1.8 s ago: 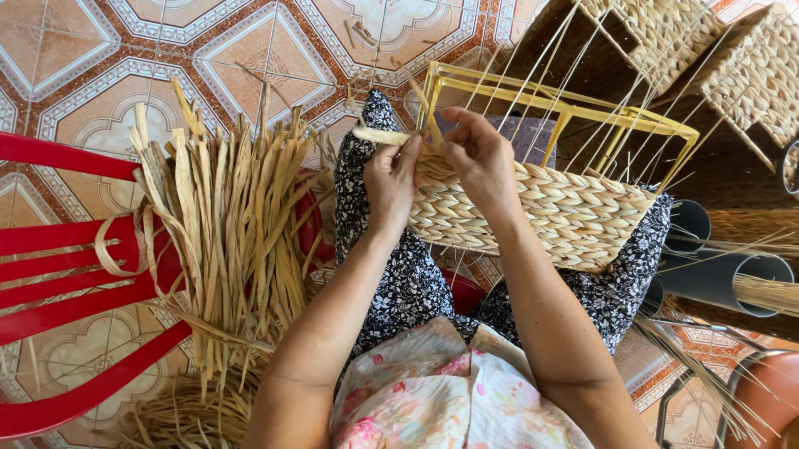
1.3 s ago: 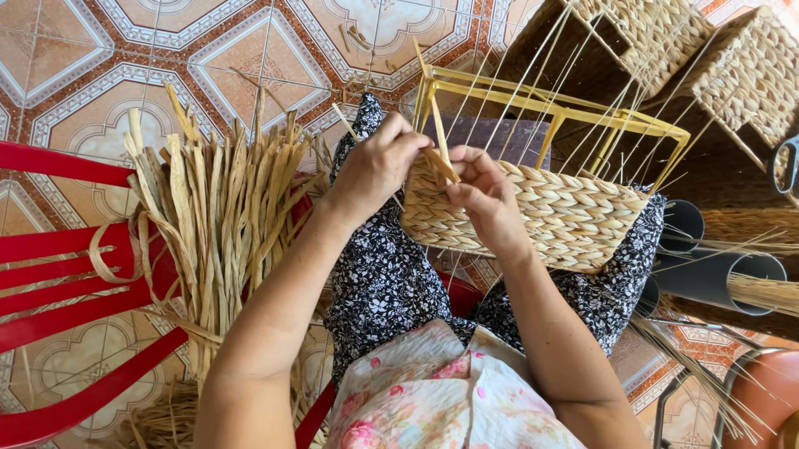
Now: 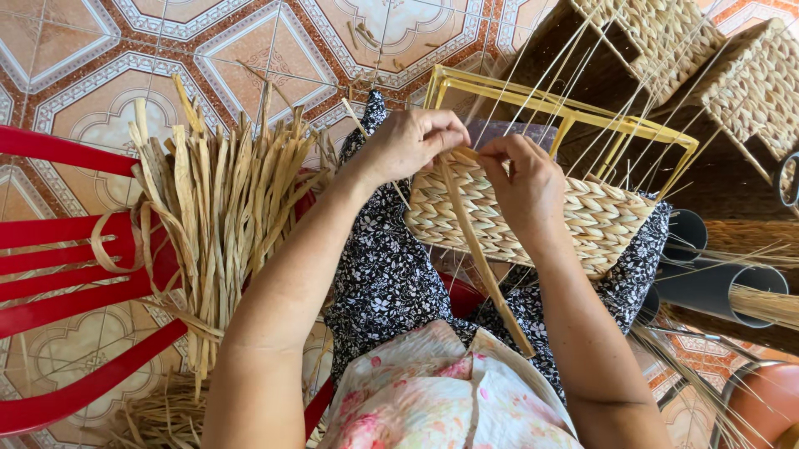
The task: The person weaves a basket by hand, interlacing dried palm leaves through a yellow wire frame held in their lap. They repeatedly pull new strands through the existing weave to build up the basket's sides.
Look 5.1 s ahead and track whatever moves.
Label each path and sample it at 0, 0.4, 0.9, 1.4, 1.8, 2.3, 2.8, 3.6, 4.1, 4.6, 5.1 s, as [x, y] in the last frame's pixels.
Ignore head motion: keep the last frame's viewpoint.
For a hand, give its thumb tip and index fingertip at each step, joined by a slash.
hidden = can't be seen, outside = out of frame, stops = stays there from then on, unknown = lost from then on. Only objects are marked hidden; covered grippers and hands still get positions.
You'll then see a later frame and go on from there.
woven basket with yellow wire frame: [539, 193] [538, 195] [518, 187] [519, 187] [520, 187] [539, 191] stops
tan dried leaf strand: [481, 256] [419, 238] [419, 238] [419, 238] [419, 238] [419, 238] [419, 238] [419, 238] [419, 238] [531, 185] [560, 89]
long dried leaf strand: hidden hidden [195, 179] [190, 173] [218, 168] [323, 213] [668, 278] [589, 223] [585, 221] [606, 218] [570, 266]
left hand: [458, 139]/[462, 140] [401, 136]/[409, 124] [200, 204]/[185, 206] [201, 208]/[188, 209] [212, 188]/[214, 185] [297, 222]/[306, 213] [258, 177]/[256, 170] [440, 159]/[434, 154] [442, 157]/[436, 153] [455, 159]/[458, 155] [452, 146]/[452, 148]
right hand: [484, 158]/[490, 153] [482, 179]/[472, 169] [441, 224]/[420, 214] [437, 224]/[420, 215] [437, 213]/[425, 202] [345, 212]/[332, 194] [735, 199]/[739, 198] [461, 156]/[469, 148] [451, 154]/[457, 147] [492, 177]/[487, 183] [499, 146]/[493, 150]

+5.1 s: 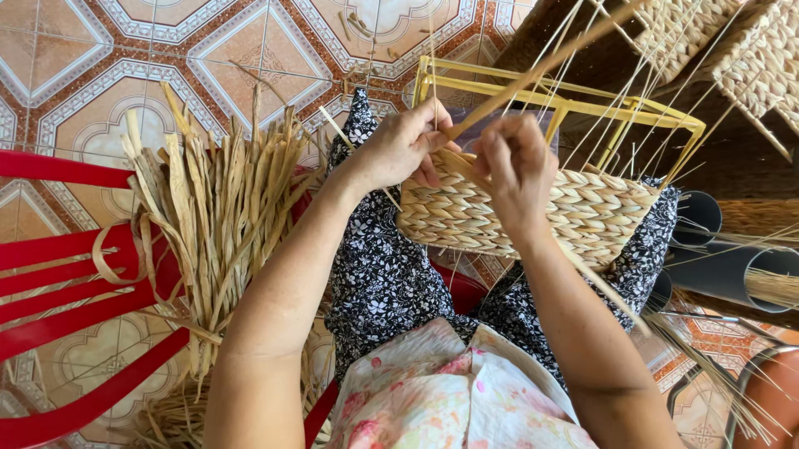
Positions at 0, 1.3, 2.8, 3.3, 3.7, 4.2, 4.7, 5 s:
tan dried leaf strand: [543, 69] hidden [518, 155] [573, 113] [531, 141] [527, 153] [524, 160] [571, 161]
long dried leaf strand: [568, 253] [611, 168] [631, 203] [633, 225] [602, 241] [542, 220] [531, 207] [646, 244]
left hand: [442, 136]/[443, 138] [480, 142]/[468, 143] [484, 129]/[478, 110] [490, 144]/[481, 146] [495, 147]/[492, 143] [497, 151]/[503, 148] [483, 126]/[483, 118] [494, 145]/[500, 122]
right hand: [489, 133]/[483, 137] [492, 157]/[496, 146] [524, 178]/[536, 168] [509, 152]/[511, 145] [515, 133]/[529, 123] [532, 154]/[541, 141] [540, 175]/[552, 173] [530, 188]/[535, 186]

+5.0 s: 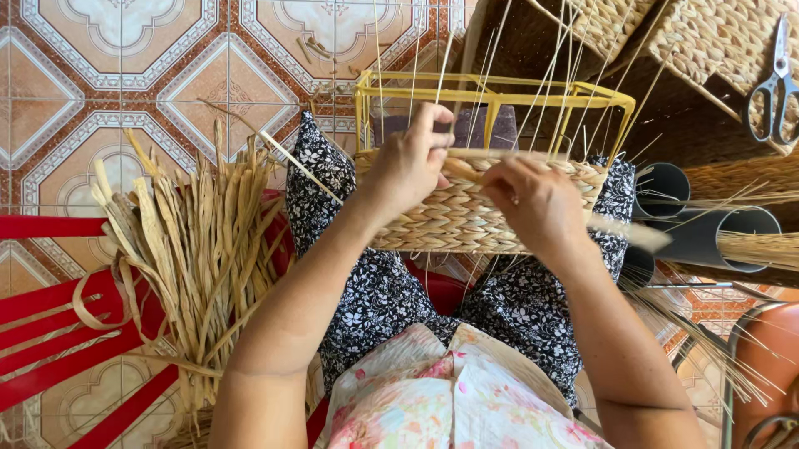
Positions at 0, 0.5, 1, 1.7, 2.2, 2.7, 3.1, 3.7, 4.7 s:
tan dried leaf strand: [512, 155] [465, 171] [484, 190] [494, 202] [480, 125] [501, 112] [532, 137] [545, 150] hidden
long dried leaf strand: [599, 223] [627, 83] [603, 181] [595, 198] [580, 222] [489, 174] [502, 198] [519, 226] [519, 226]
left hand: [441, 149]/[444, 126] [453, 151]/[447, 148] [462, 149]/[461, 157] [450, 139]/[448, 126] [478, 168]/[468, 166] [475, 140]/[474, 145] [477, 152]/[476, 152] [227, 168]/[226, 157] [224, 229]/[217, 233]
right hand: [482, 185]/[488, 182] [476, 150]/[476, 142] [498, 157]/[490, 150] [511, 195]/[520, 188] [479, 141]/[481, 134] [504, 132]/[513, 104] [520, 150]/[535, 142] [647, 168]/[657, 169] [609, 177]/[616, 178]

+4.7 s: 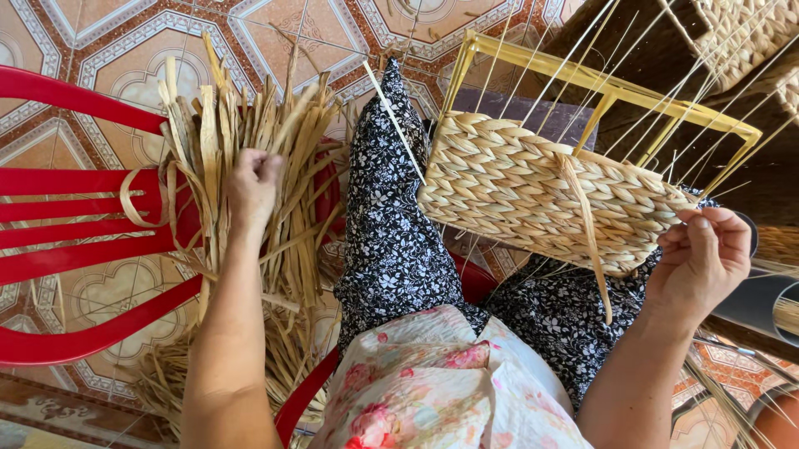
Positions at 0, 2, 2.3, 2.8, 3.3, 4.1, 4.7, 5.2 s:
long dried leaf strand: [591, 237] [591, 237] [591, 237] [591, 237] [575, 246] [752, 236] [703, 148] [680, 197]
wide dried leaf strand: [285, 131] hidden [701, 261] [691, 258] [673, 254] [630, 198] [705, 274] [621, 223]
left hand: [281, 162]/[273, 164] [368, 132]/[375, 125] [573, 156]/[576, 150] [570, 140]/[565, 150] [559, 130]/[552, 150] [566, 159]/[583, 157] [591, 152]/[588, 153] [612, 139]/[609, 145]

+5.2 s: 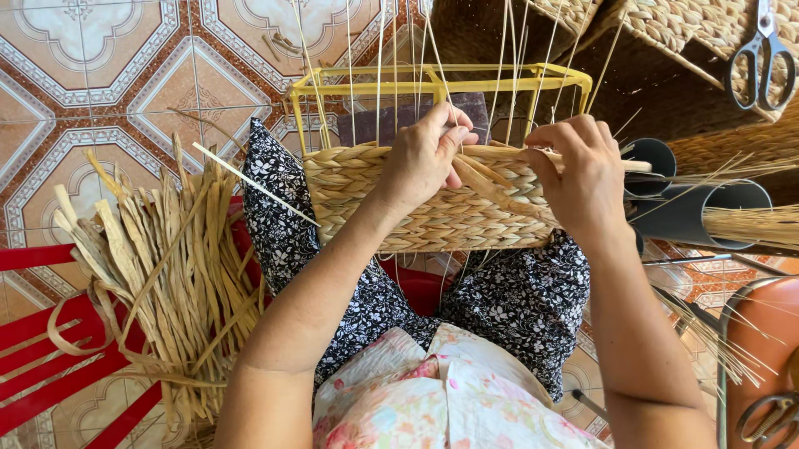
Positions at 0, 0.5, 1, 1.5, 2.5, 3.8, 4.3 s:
long dried leaf strand: [549, 156] [500, 126] hidden hidden [496, 172] [540, 153] [570, 157]
wide dried leaf strand: [506, 200] [615, 151] [571, 175] [574, 231] [578, 145] [536, 179] [512, 172]
left hand: [464, 127]/[468, 131] [485, 138]/[476, 144] [472, 151]/[482, 142] [483, 138]/[479, 143] [480, 136]/[478, 118] [505, 145]/[510, 144] [491, 138]/[499, 118]
right hand: [520, 158]/[533, 143] [505, 157]/[505, 149] [515, 132]/[516, 129] [589, 153]/[545, 142] [512, 194]/[522, 185] [559, 153]/[570, 142] [522, 189]/[533, 181]

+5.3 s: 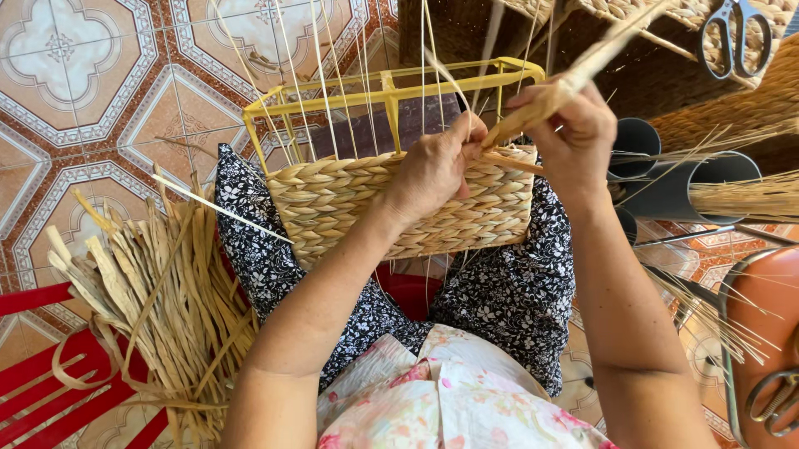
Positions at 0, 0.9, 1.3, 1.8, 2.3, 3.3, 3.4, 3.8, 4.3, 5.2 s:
woven basket with yellow wire frame: [399, 175] [397, 173] [396, 176] [397, 174] [399, 174] [420, 166] [420, 166] [420, 166] [420, 166] [384, 183]
long dried leaf strand: [514, 163] [537, 179] [507, 180] [564, 113] [570, 114] [558, 133] [558, 133] [558, 133] [558, 133] [527, 149]
wide dried leaf strand: [574, 77] [556, 149] [535, 146] [537, 151] [524, 160] stops
long dried leaf strand: hidden hidden hidden hidden hidden hidden [83, 276] [108, 287] [9, 317] [723, 209]
left hand: [472, 143]/[480, 137] [488, 121]/[492, 129] [472, 125]/[463, 121] [507, 141]/[503, 141] [496, 128]/[502, 136] [123, 262]/[113, 255] [94, 287]/[86, 283] [138, 295]/[132, 300] outside [478, 171]/[477, 161]
right hand: [527, 106]/[520, 108] [553, 149]/[553, 145] [536, 205]/[516, 188] [559, 121]/[545, 108] [529, 138]/[525, 125] [591, 174]/[585, 174] [584, 179]/[578, 179] [558, 188]/[553, 187] [558, 195]/[555, 192] [704, 250]/[710, 232]

